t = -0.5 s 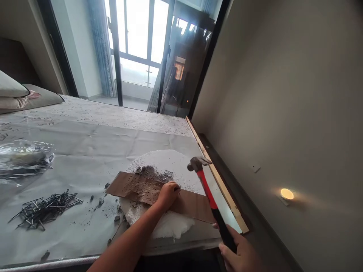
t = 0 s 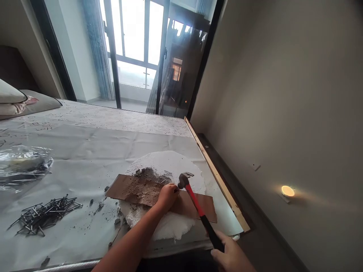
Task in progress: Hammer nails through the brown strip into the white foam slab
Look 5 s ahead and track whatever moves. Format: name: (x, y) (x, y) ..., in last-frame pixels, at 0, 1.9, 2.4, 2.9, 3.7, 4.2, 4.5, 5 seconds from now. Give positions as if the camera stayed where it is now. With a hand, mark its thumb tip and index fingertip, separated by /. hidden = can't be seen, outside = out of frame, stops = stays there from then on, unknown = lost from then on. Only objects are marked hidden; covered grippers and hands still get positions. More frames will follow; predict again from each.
red and black claw hammer: (199, 209) hidden hidden hidden (209, 208) (206, 209) (204, 210) (201, 212)
dark metal nail: hidden hidden hidden (175, 174) (183, 189) (180, 187) (181, 190) (179, 190)
left hand: (178, 191)/(181, 193) (162, 176)/(161, 178) (162, 175)/(164, 175) (174, 176)/(175, 178) (184, 187)/(184, 188) (183, 189)/(184, 191) stops

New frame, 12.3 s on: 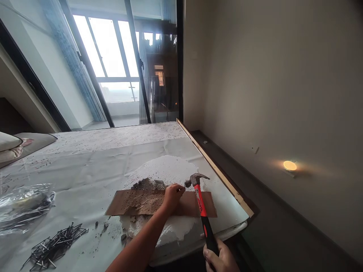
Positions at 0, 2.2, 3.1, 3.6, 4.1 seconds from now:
left hand: (184, 190)/(185, 192) (183, 196)/(186, 199) (164, 178)/(168, 174) unknown

